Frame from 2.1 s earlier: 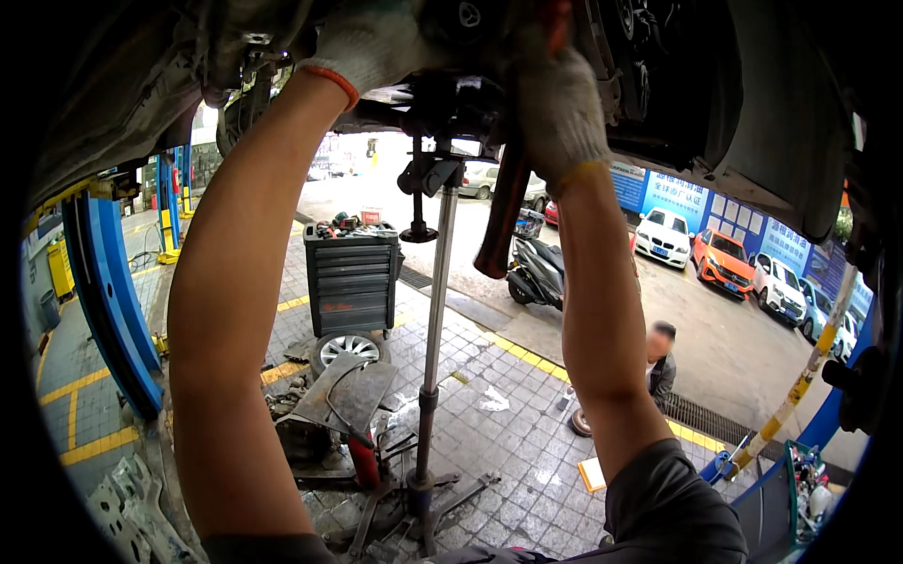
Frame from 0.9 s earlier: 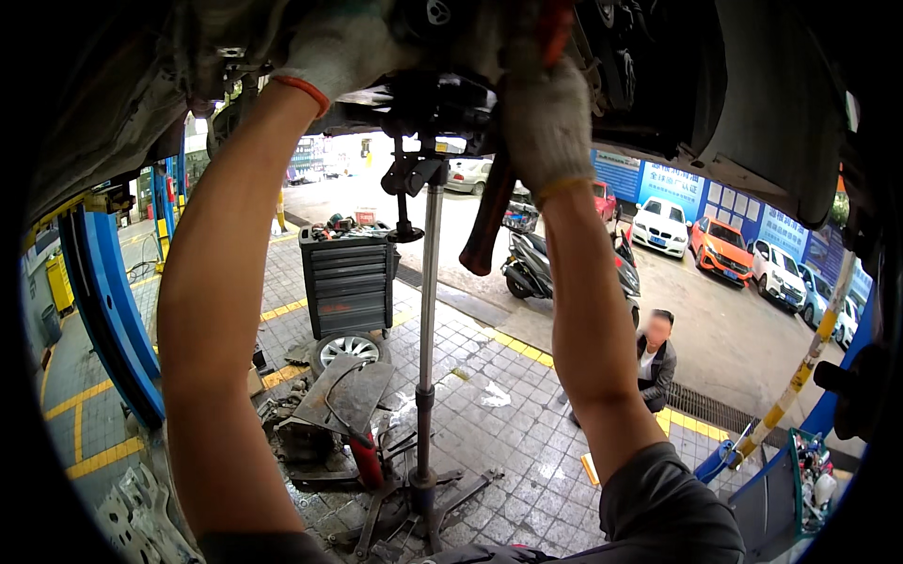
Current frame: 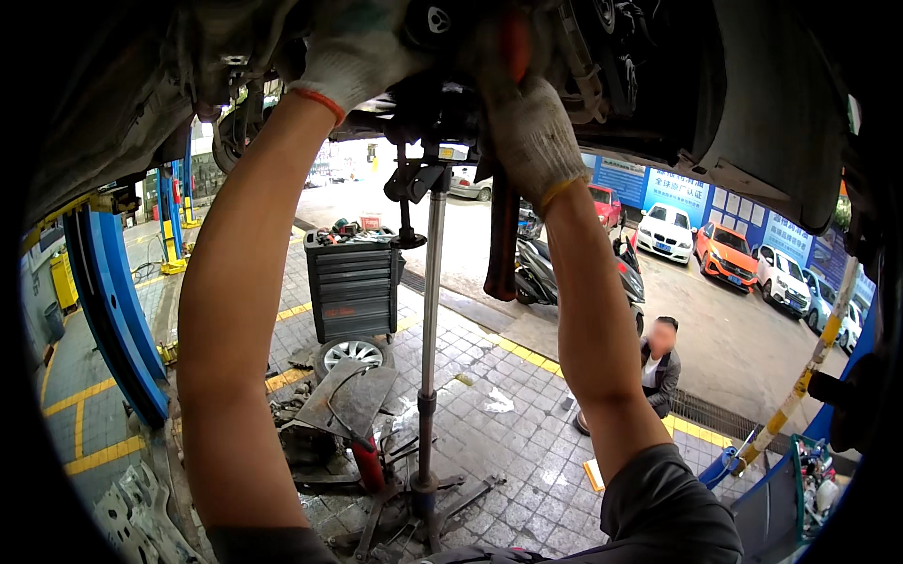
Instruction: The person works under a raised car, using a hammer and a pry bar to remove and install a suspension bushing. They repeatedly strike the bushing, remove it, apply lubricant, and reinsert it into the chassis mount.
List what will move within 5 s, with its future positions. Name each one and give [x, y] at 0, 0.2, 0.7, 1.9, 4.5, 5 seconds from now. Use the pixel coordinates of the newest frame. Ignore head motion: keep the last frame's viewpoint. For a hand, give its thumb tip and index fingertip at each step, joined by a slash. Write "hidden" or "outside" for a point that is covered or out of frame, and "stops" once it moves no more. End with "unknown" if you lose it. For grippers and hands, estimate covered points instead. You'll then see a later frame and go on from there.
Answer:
ball-peen hammer with red and black handle: [508, 141] [511, 142] [512, 138] [499, 126] [480, 525] [480, 438]
black cylindrical bushing with silver-marked end: [432, 24] [435, 23] [432, 24] [403, 26] hidden hidden
left hand: [445, 53]/outside [450, 51]/outside [452, 54]/outside [436, 63]/[427, 42] unknown
right hand: [486, 63]/[486, 112] [484, 69]/[491, 113] [503, 50]/[500, 85] [481, 63]/[478, 73] [464, 518]/[460, 528] [475, 432]/[456, 435]

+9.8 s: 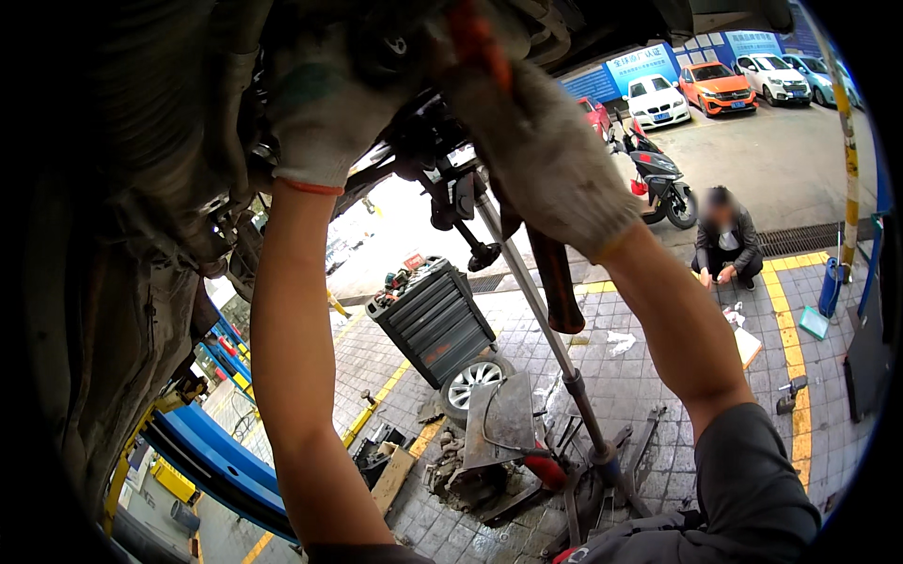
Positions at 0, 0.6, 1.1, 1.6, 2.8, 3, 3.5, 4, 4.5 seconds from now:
ball-peen hammer with red and black handle: [518, 152] [500, 152] [513, 132] [525, 134] [530, 129] [516, 137] [522, 124] [544, 114] [502, 120]
left hand: [433, 62]/outside [426, 57]/outside [434, 69]/outside [429, 70]/outside [424, 72]/[369, 30] [378, 90]/[374, 48] [433, 71]/[310, 61] [415, 87]/[340, 57] [396, 66]/[338, 57]
right hand: [464, 88]/[476, 99] [452, 84]/[464, 98] [448, 57]/[462, 78] [442, 38]/[462, 76] [445, 33]/[468, 78] [423, 47]/[453, 80] [440, 14]/[464, 59] outside/[468, 21] [422, 43]/[448, 70]

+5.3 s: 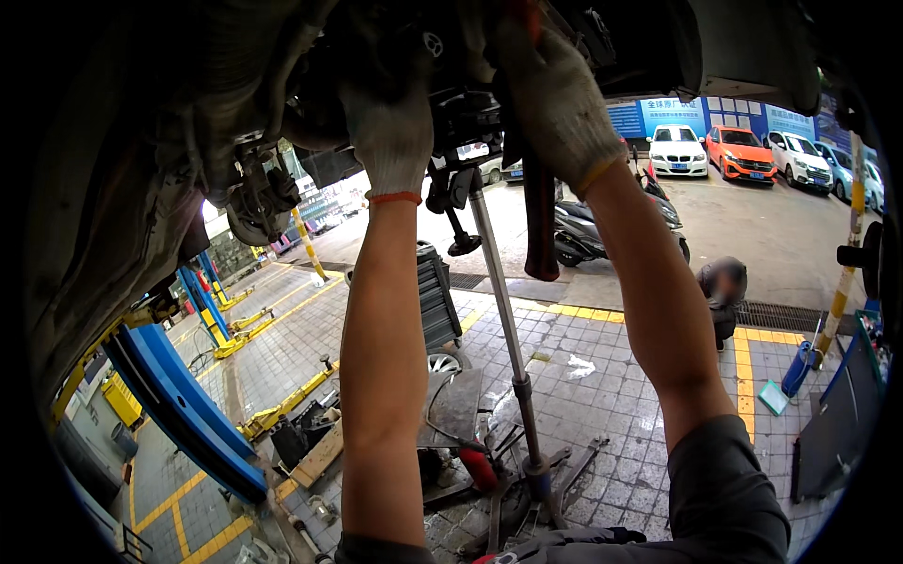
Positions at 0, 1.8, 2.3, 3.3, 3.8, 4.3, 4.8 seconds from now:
ball-peen hammer with red and black handle: [533, 120] [549, 114] [515, 122] [510, 127] [544, 131] [553, 143] [522, 156]
left hand: [421, 55]/[384, 39] [416, 53]/[378, 44] [424, 53]/[384, 36] [443, 73]/[380, 12] [461, 67]/[427, 4] [440, 78]/[418, 10] [424, 81]/[398, 14]
right hand: [478, 32]/[494, 51] [505, 46]/[498, 39] [465, 39]/[477, 73] [470, 59]/[477, 86] [501, 66]/[504, 87] [522, 100]/[510, 71] [480, 91]/[481, 109]

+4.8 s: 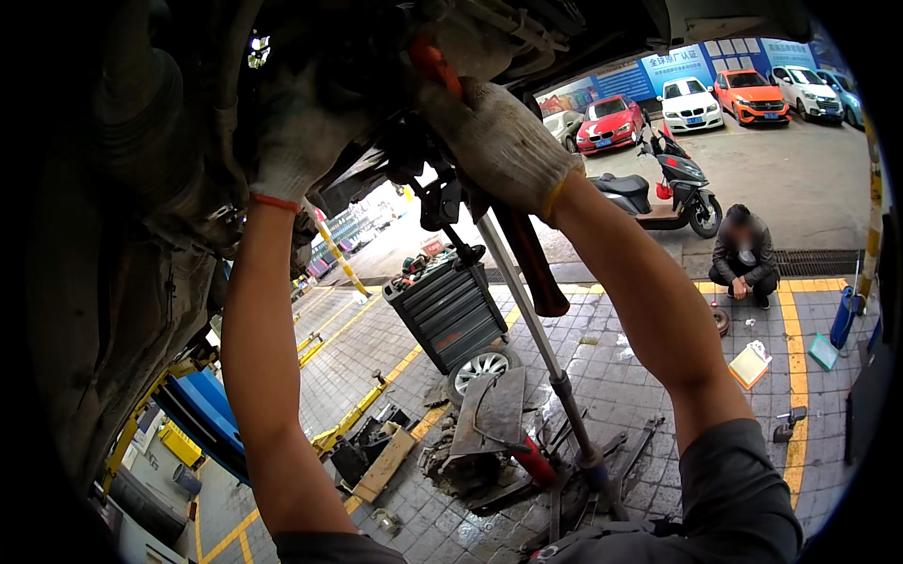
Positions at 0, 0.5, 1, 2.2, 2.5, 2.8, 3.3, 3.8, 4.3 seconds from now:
ball-peen hammer with red and black handle: [490, 164] [489, 158] [493, 162] [473, 178] [478, 176] [478, 162] [464, 162] [464, 154] [421, 123]
left hand: [378, 106]/[333, 47] [389, 98]/[350, 47] [392, 98]/[346, 44] [396, 91]/[346, 63] [376, 95]/[325, 86] [385, 75]/[321, 69] [374, 83]/[329, 84] [376, 88]/[332, 73] [378, 110]/[310, 90]
right hand: [422, 108]/[437, 122] [434, 86]/[448, 124] [437, 100]/[448, 120] [397, 129]/[432, 142] [397, 130]/[435, 130] [408, 90]/[431, 119] [377, 94]/[417, 118] [381, 84]/[409, 96] [341, 82]/[380, 65]

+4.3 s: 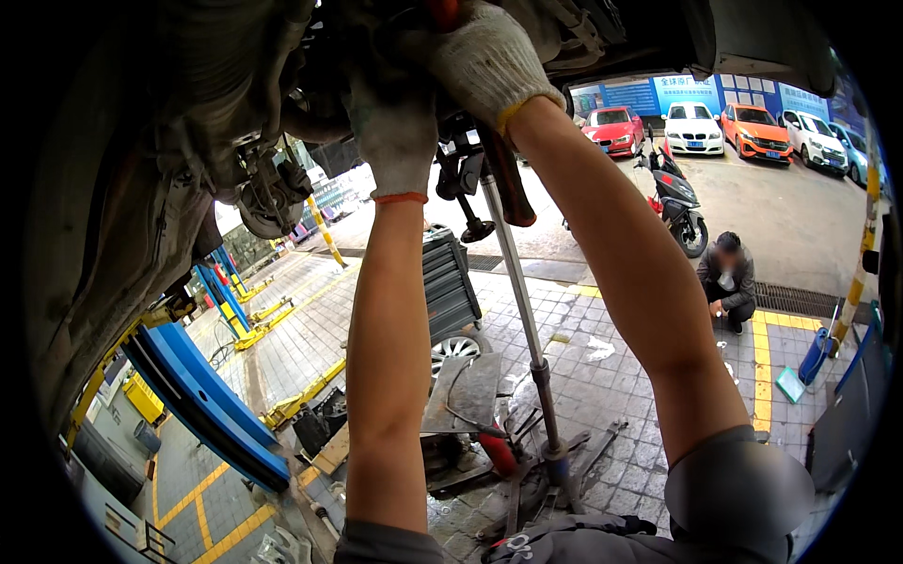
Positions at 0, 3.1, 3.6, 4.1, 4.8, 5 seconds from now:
ball-peen hammer with red and black handle: [477, 87] [692, 380] [686, 185] [554, 85] [540, 88] [540, 90]
black cylindrical bushing with silver-marked end: [402, 31] hidden [425, 33] [412, 26] [400, 45] [408, 39]
right hand: [411, 30]/[446, 25] [692, 346]/[687, 354] [700, 152]/[673, 122] [534, 75]/[523, 30] [516, 74]/[505, 44] [521, 79]/[510, 37]

